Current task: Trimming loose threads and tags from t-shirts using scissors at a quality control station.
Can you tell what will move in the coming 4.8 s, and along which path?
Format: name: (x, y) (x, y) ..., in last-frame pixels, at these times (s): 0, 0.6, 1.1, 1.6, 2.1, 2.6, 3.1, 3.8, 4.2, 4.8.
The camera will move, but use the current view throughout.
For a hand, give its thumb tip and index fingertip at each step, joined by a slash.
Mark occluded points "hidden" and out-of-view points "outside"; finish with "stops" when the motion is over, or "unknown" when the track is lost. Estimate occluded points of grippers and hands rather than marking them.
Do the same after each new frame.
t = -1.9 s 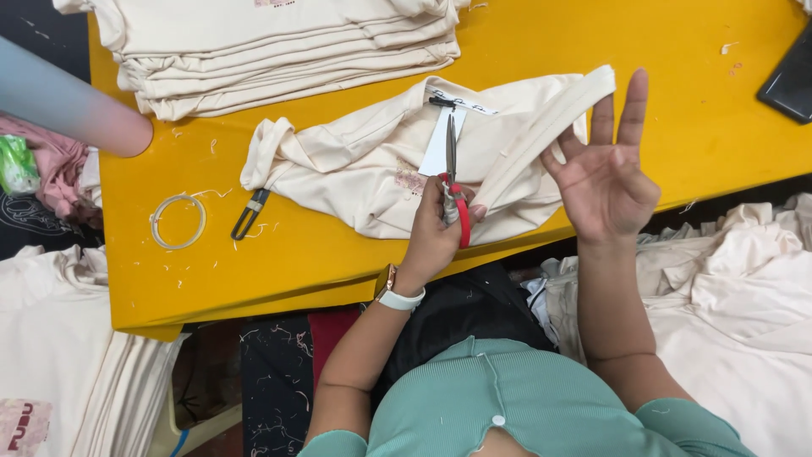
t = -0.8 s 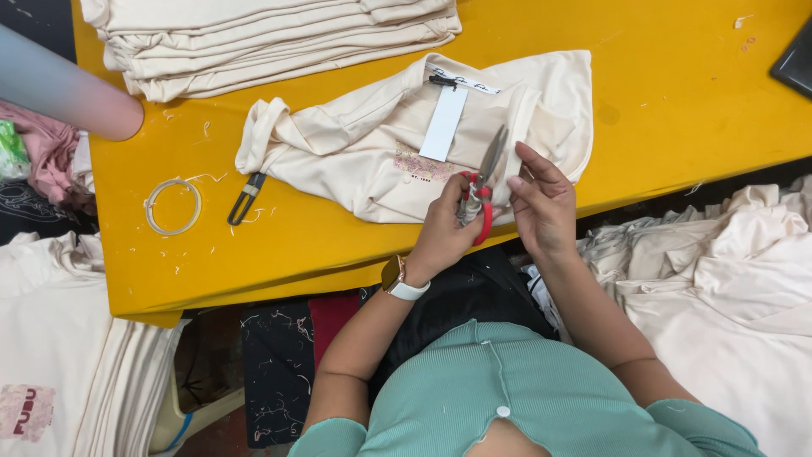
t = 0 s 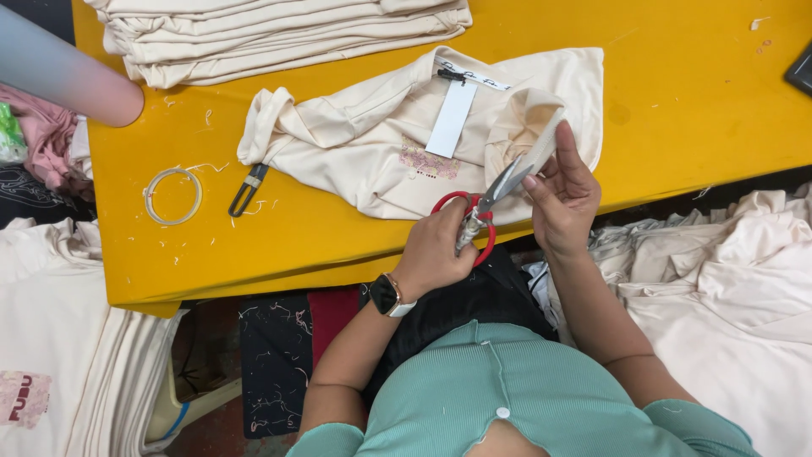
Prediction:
red-handled scissors: (483, 207) (493, 202) (499, 201) (496, 201) (499, 196) (267, 170) (203, 197) stops
cream t-shirt with hang tags: (422, 137) (421, 137) (420, 137) (418, 136) (419, 137) (425, 135) (441, 133) (445, 169) (434, 60) (427, 53)
left hand: (470, 246)/(471, 214) (477, 243)/(484, 205) (485, 239)/(490, 201) (481, 239)/(489, 205) (486, 238)/(494, 203) (285, 192)/(263, 172) (270, 177)/(268, 206) unknown
right hand: (523, 179)/(566, 127) (524, 183)/(570, 132) (531, 179)/(571, 134) (538, 172)/(567, 135) (528, 177)/(566, 130) (537, 167)/(567, 117) (697, 70)/(703, 60) (776, 73)/(810, 5) outside outside

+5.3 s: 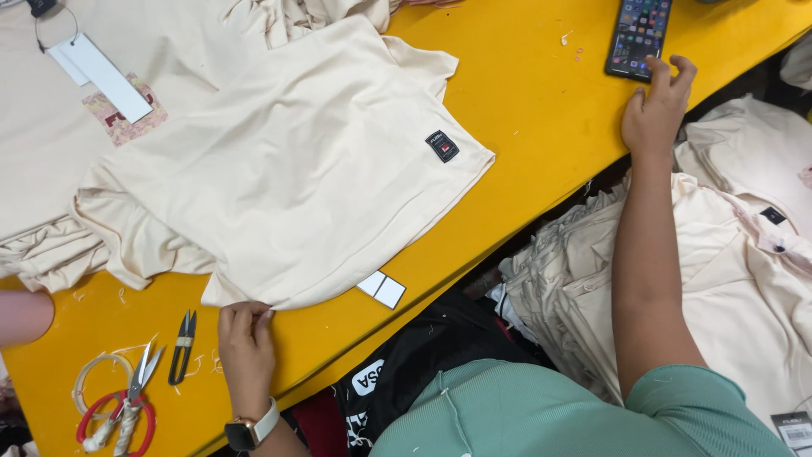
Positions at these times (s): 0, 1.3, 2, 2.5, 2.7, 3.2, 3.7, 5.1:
cream t-shirt with hang tags: (304, 165) (295, 181) (293, 177) stops
left hand: (269, 314)/(267, 309) (220, 365)/(217, 357) (224, 364)/(220, 353) (226, 361)/(221, 354) (227, 358)/(223, 353) stops
right hand: (646, 90)/(647, 62) (650, 73)/(666, 32) (658, 92)/(636, 50) (644, 76)/(635, 57) (665, 75)/(648, 66) (648, 75)/(625, 56) (648, 73)/(629, 49) (678, 67)/(670, 51)

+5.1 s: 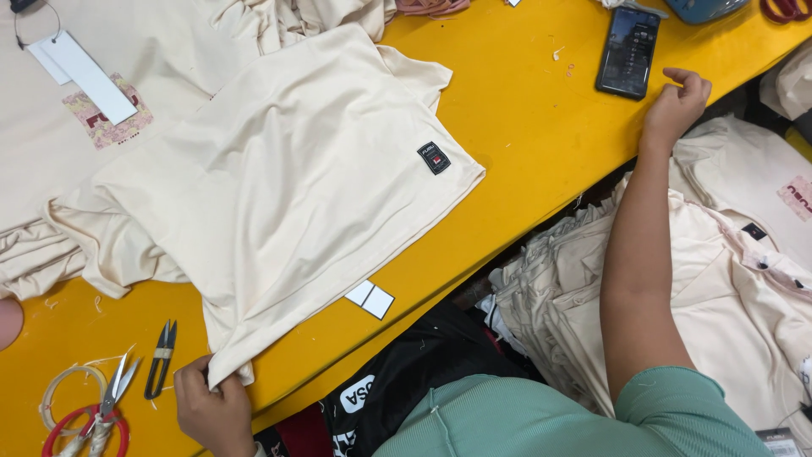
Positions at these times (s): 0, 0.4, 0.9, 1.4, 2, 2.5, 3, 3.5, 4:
cream t-shirt with hang tags: (287, 183) (287, 183) (287, 184) (286, 184) (300, 189) (289, 201) (317, 225) (321, 238) (313, 220)
left hand: (219, 369)/(213, 363) (219, 372)/(212, 363) (217, 371)/(212, 365) (218, 371)/(213, 363) (223, 364)/(213, 368) (197, 373)/(190, 378) (195, 407)/(183, 412) (171, 398)/(169, 386) (113, 407)/(111, 374)
right hand: (672, 88)/(665, 73) (661, 84)/(644, 65) (636, 83)/(692, 26) (640, 77)/(681, 30) (541, 132)/(539, 114) (482, 174)/(476, 159) (554, 197)/(535, 180) (543, 177)/(534, 188) (560, 171)/(543, 165)

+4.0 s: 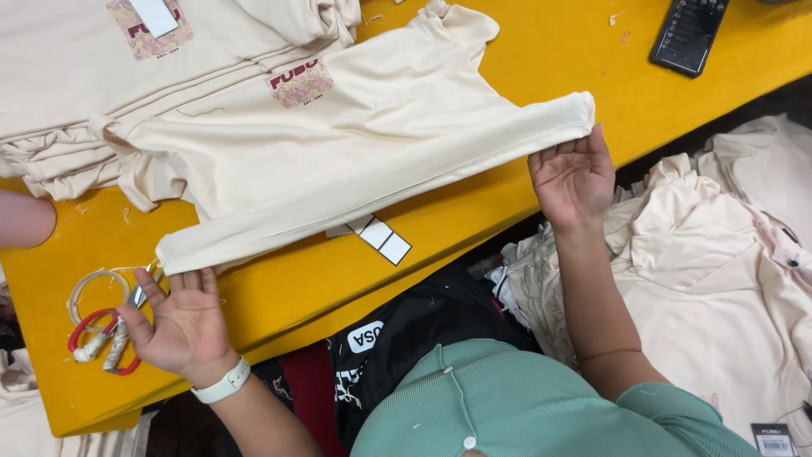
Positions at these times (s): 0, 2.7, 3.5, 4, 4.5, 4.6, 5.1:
cream t-shirt with hang tags: (343, 146) (358, 159) (346, 166) (332, 174) (332, 107) (338, 107) (325, 115)
left hand: (136, 303)/(135, 274) (201, 286)/(156, 278) (179, 279)/(139, 261) (22, 285)/(17, 262) (256, 195)/(255, 166) (299, 245)/(299, 219) (404, 259)/(385, 270)

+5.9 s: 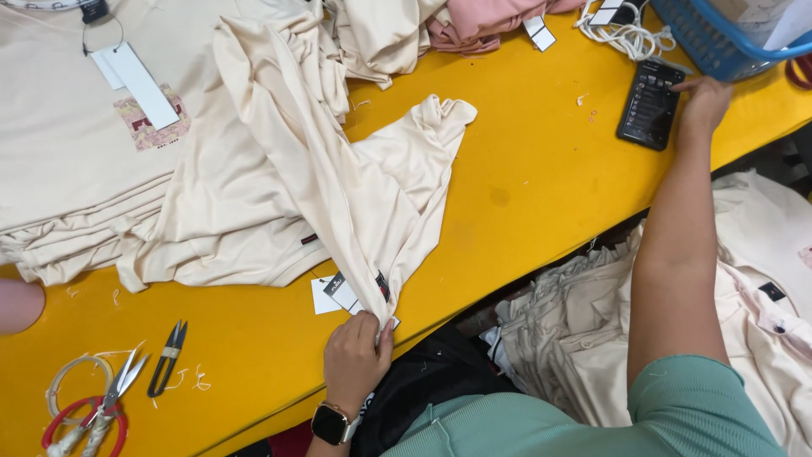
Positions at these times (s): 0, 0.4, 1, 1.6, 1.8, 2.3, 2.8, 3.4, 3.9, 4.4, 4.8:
cream t-shirt with hang tags: (311, 184) (310, 182) (304, 184) (304, 186) (306, 185) (313, 181) (312, 181) (305, 182) (298, 195) (283, 259) (283, 259)
left hand: (391, 323)/(377, 332) (390, 325)/(376, 334) (391, 323)/(377, 334) (393, 324)/(379, 332) (394, 323)/(381, 331) (394, 324)/(380, 333) (395, 323)/(381, 333) (395, 323)/(381, 332) (395, 324)/(382, 335) (211, 356)/(214, 335) (122, 410)/(92, 411)
right hand: (697, 84)/(680, 82) (696, 100)/(678, 88) (691, 108)/(682, 89) (671, 96)/(663, 77) (674, 94)/(664, 78) (693, 100)/(689, 76) (686, 105)/(670, 84) (683, 111)/(703, 72) (662, 133)/(692, 77) (530, 173)/(519, 171) (393, 306)/(402, 305)

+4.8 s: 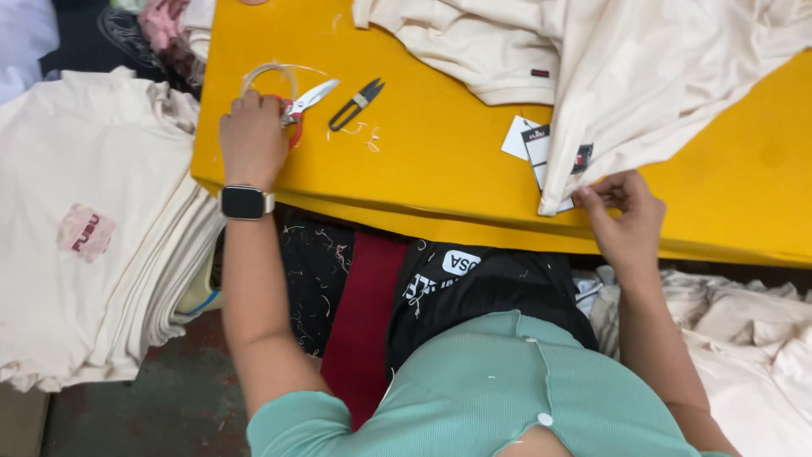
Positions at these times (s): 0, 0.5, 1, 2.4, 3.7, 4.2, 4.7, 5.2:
red-handled scissors: (289, 112) (404, 174) (530, 170) (532, 140) (511, 195) (569, 149) (576, 141) (564, 135)
cream t-shirt with hang tags: (596, 57) (597, 78) (610, 73) (614, 66) (608, 66) (601, 63) (605, 64) (597, 61)
left hand: (297, 124)/(276, 108) (420, 197)/(413, 177) (560, 195)/(548, 172) (568, 170)/(554, 151) (476, 216)/(496, 191) (573, 185)/(569, 147) (578, 176)/(576, 141) (566, 169)/(564, 136)
right hand: (584, 187)/(596, 191) (552, 203)/(548, 186) (571, 194)/(593, 161) (575, 196)/(605, 159) stops

